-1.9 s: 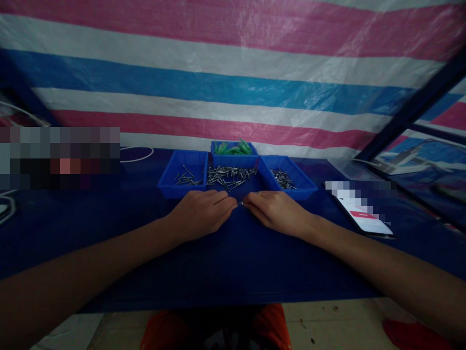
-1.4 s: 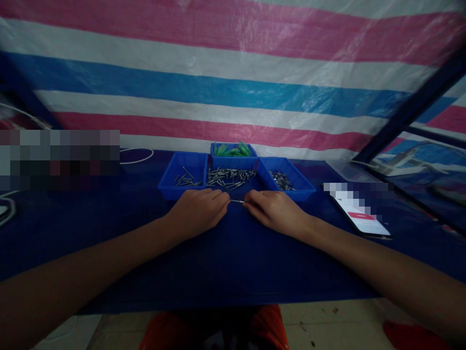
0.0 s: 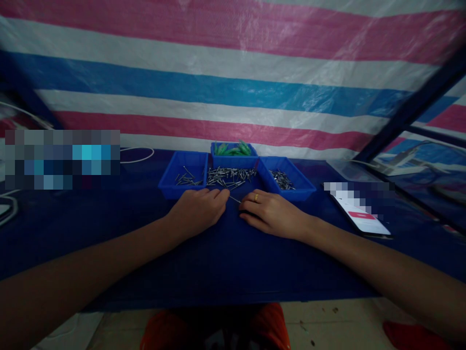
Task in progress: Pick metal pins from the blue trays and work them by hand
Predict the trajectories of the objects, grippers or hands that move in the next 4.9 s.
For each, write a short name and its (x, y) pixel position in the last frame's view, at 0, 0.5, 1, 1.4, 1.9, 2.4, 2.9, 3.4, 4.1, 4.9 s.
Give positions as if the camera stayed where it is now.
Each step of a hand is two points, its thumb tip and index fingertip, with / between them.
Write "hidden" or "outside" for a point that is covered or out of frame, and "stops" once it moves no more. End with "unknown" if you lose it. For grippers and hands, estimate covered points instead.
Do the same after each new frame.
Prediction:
thin silver metal pin: (235, 199) (236, 185) (236, 185) (236, 185) (236, 185) (236, 185) (236, 185) (236, 185) (236, 185) hidden
thin silver metal pin: hidden hidden hidden hidden hidden hidden hidden (227, 190) (226, 194) (238, 210)
left hand: (224, 201)/(223, 200) (222, 202)/(215, 203) (223, 203)/(220, 198) (223, 208)/(233, 196) (224, 207)/(232, 197) (225, 207)/(231, 199) (224, 207)/(231, 198) (226, 209)/(230, 206) (228, 209)/(223, 210) (233, 219)/(230, 219)
right hand: (243, 216)/(240, 213) (252, 186)/(267, 150) (239, 223)/(229, 205) (239, 222)/(230, 203) (240, 222)/(230, 205) (240, 222)/(230, 204) (240, 222)/(230, 204) (240, 219)/(232, 204) (240, 218)/(233, 204) (243, 212)/(236, 205)

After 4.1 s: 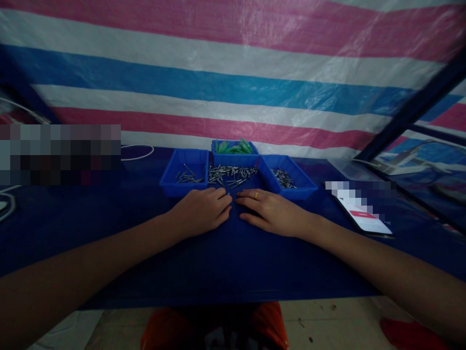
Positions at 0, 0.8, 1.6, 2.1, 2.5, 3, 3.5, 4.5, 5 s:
thin silver metal pin: (227, 193) (239, 209) (238, 205) (239, 205) (240, 208) (240, 213) (240, 211) (238, 209) (237, 208)
left hand: (229, 208)/(224, 208) (234, 218)/(232, 217) (229, 206)/(223, 208) (231, 208)/(228, 207) (236, 212)/(232, 210) (237, 218)/(237, 217) (234, 216)/(230, 215) (230, 211)/(225, 212) (229, 210)/(226, 210)
right hand: (242, 217)/(234, 202) (244, 211)/(237, 204) (245, 207)/(247, 207) (246, 209)/(250, 210) (245, 213)/(246, 212) (243, 216)/(245, 215) (242, 219)/(246, 215) (245, 213)/(250, 214) (246, 213)/(249, 214)

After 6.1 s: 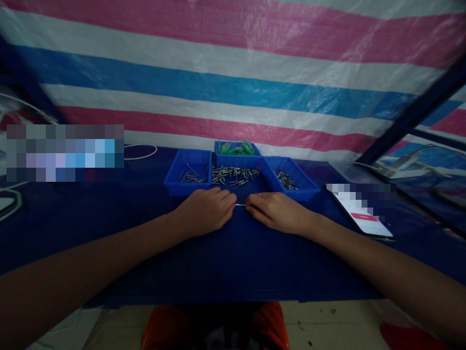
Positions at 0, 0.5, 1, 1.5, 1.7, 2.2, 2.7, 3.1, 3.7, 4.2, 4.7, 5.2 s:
left hand: (233, 206)/(227, 209) (233, 208)/(228, 208) (234, 206)/(227, 208) (233, 206)/(227, 208) (230, 206)/(227, 206) (232, 208)/(227, 207) (233, 208)/(228, 207) (235, 205)/(228, 206) (238, 212)/(237, 209) (236, 212)/(231, 210) (237, 211)/(228, 209) (231, 205)/(225, 206)

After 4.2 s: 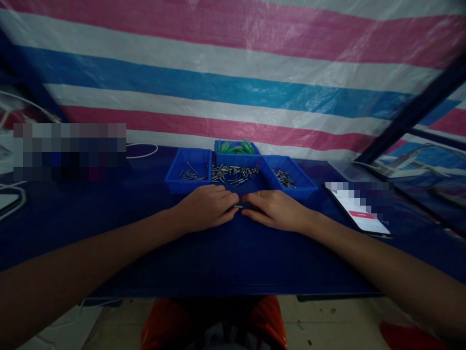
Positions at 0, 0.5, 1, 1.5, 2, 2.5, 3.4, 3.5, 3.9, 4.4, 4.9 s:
right hand: (244, 213)/(244, 206) (247, 207)/(249, 209) (248, 205)/(250, 208) (250, 206)/(252, 208) (250, 206)/(252, 207) (250, 207)/(252, 208) (246, 204)/(252, 209) stops

